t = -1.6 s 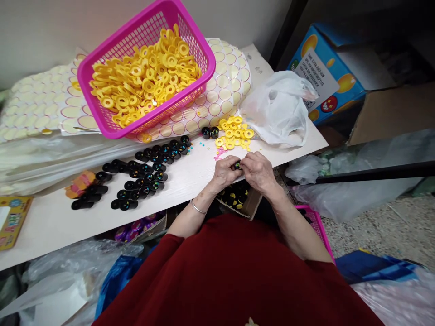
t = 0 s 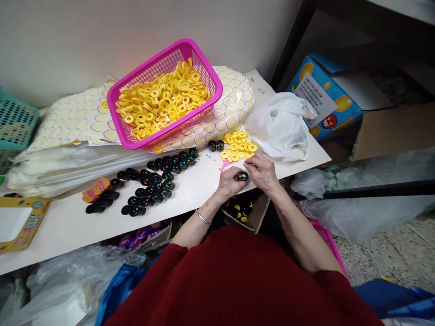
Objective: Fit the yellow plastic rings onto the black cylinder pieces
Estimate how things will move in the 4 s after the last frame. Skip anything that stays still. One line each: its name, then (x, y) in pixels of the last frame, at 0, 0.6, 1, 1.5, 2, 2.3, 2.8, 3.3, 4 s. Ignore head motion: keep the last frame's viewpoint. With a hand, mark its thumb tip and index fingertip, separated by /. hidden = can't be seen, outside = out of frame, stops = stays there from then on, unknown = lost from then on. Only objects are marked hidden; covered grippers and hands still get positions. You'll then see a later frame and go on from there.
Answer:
yellow plastic ring: hidden (241, 155) (242, 174) stops
left hand: (246, 179)/(244, 176) (245, 181)/(242, 173) (233, 174)/(235, 167) (242, 169)/(242, 174) (243, 166)/(241, 171) (242, 166)/(241, 173) (243, 164)/(239, 174) (244, 168)/(243, 171) (249, 179)/(247, 171)
right hand: (245, 163)/(241, 166) (241, 160)/(240, 156) (244, 178)/(240, 174) (240, 170)/(241, 171) (244, 166)/(243, 173) (243, 165)/(243, 173) (242, 165)/(244, 172) (243, 161)/(243, 170) (241, 169)/(245, 172)

